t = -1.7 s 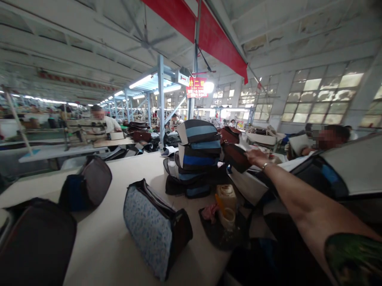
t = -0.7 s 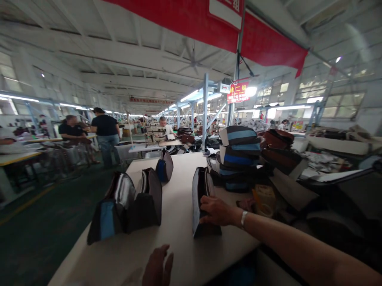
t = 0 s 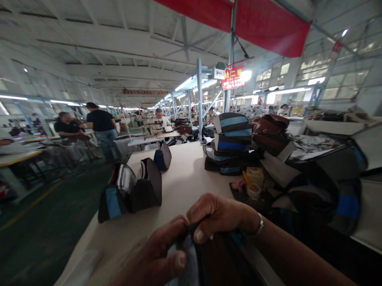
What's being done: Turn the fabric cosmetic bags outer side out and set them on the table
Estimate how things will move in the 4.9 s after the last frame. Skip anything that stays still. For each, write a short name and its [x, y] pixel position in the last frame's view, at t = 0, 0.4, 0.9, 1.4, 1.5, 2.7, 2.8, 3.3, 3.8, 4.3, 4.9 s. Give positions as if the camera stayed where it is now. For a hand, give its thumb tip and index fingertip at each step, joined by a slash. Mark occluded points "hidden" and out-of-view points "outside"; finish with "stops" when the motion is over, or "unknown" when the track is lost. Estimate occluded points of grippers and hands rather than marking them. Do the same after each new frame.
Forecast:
cosmetic bag with blue floral lining: [206, 258] [188, 277] outside outside outside outside outside outside outside outside outside
left hand: [191, 256]/[193, 242] [194, 254]/[185, 253] [197, 266]/[192, 268] [198, 260]/[194, 265] [197, 258]/[192, 264] [196, 256]/[174, 277] [197, 263]/[175, 279] [188, 262]/outside outside [195, 267]/[174, 281] [172, 272]/[176, 258]
right hand: [203, 252]/[210, 239] [203, 252]/[199, 239] [206, 257]/[201, 249] [204, 251]/[203, 248] [203, 256]/[203, 248] [205, 263]/[198, 273] [207, 263]/[199, 271] [196, 273]/[205, 279] [195, 268]/[205, 276] [187, 231]/[193, 246] [183, 279]/[191, 262]

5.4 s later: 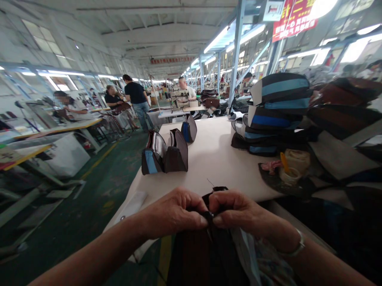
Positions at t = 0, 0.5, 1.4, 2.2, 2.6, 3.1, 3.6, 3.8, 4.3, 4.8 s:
cosmetic bag with blue floral lining: [212, 248] [212, 245] [207, 243] [206, 245] [203, 251] [207, 249] [209, 245] [210, 242] [209, 251] [202, 248]
left hand: [206, 226]/[204, 227] [210, 219]/[200, 223] [198, 212]/[194, 222] [201, 209]/[194, 227] [207, 227]/[196, 236] [199, 210]/[200, 228] [198, 229]/[192, 236] [213, 218]/[200, 229] [216, 237]/[197, 248] [200, 215]/[198, 233]
right hand: [216, 224]/[217, 221] [213, 214]/[213, 215] [218, 213]/[211, 215] [215, 216]/[211, 222] [217, 220]/[213, 227] [216, 231]/[223, 235] [208, 234]/[222, 236] [207, 224]/[223, 228] [214, 241]/[225, 243] [211, 231]/[214, 230]

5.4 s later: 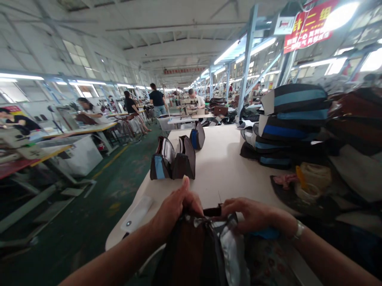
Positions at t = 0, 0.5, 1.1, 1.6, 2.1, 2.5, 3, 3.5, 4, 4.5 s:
cosmetic bag with blue floral lining: [200, 250] [211, 252] [200, 272] [218, 269] [219, 262] [219, 257] [218, 262] [234, 261] [210, 273] [215, 266]
left hand: [184, 179]/[199, 219] [218, 220]/[216, 202] [209, 218]/[209, 232] [226, 240]/[219, 238] [226, 231]/[217, 234] [220, 222]/[221, 236] [226, 243]/[218, 251] [216, 227]/[214, 234] [216, 246]/[209, 242] [218, 245]/[217, 244]
right hand: [236, 233]/[223, 223] [213, 229]/[211, 229] [231, 247]/[231, 240] [230, 244]/[228, 233] [227, 228]/[229, 231] [232, 231]/[228, 235] [244, 243]/[242, 252] [229, 223]/[234, 231] [226, 257]/[223, 239] [228, 237]/[227, 232]

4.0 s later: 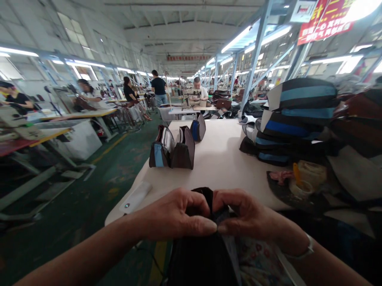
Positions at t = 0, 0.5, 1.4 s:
cosmetic bag with blue floral lining: [203, 250] [208, 245] [207, 241]
left hand: [211, 227]/[203, 224] [212, 227]/[211, 226] [207, 218]/[206, 227]
right hand: [220, 237]/[217, 222] [222, 221]/[222, 216] [222, 214]/[219, 215]

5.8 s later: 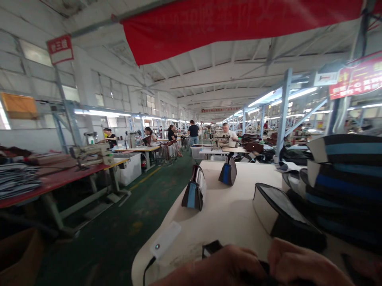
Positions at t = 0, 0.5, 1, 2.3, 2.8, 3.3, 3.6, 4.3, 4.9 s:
dark brown and black cosmetic bag: [239, 269] outside outside outside [260, 266] outside outside outside outside
left hand: outside outside [277, 277]/[272, 280] [290, 273]/[282, 273] [249, 235]/[247, 236] [273, 267]/[263, 271] [273, 270]/[264, 274] [262, 270]/[260, 280] [270, 274]/[256, 282]

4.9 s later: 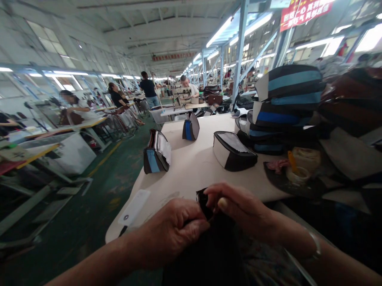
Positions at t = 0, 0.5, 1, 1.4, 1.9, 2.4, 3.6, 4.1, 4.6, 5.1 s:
dark brown and black cosmetic bag: [206, 253] [202, 251] [197, 241] [217, 237] [202, 222] [209, 244] [214, 245] [213, 246] [216, 248] [213, 250]
left hand: [209, 226]/[196, 239] [199, 217]/[189, 235] [190, 211]/[173, 226] [203, 185]/[197, 192] [165, 160]/[171, 176] [219, 222]/[216, 224] [214, 226]/[213, 228] [214, 225]/[212, 228] [206, 225]/[208, 229] [209, 214]/[204, 227]
right hand: [217, 210]/[209, 211] [210, 220]/[227, 228] [219, 210]/[220, 212] [204, 207]/[216, 209] [239, 201]/[226, 191] [217, 209]/[214, 207] [225, 216]/[219, 211] [221, 217]/[219, 210] [223, 219]/[218, 218] [227, 223]/[219, 230]

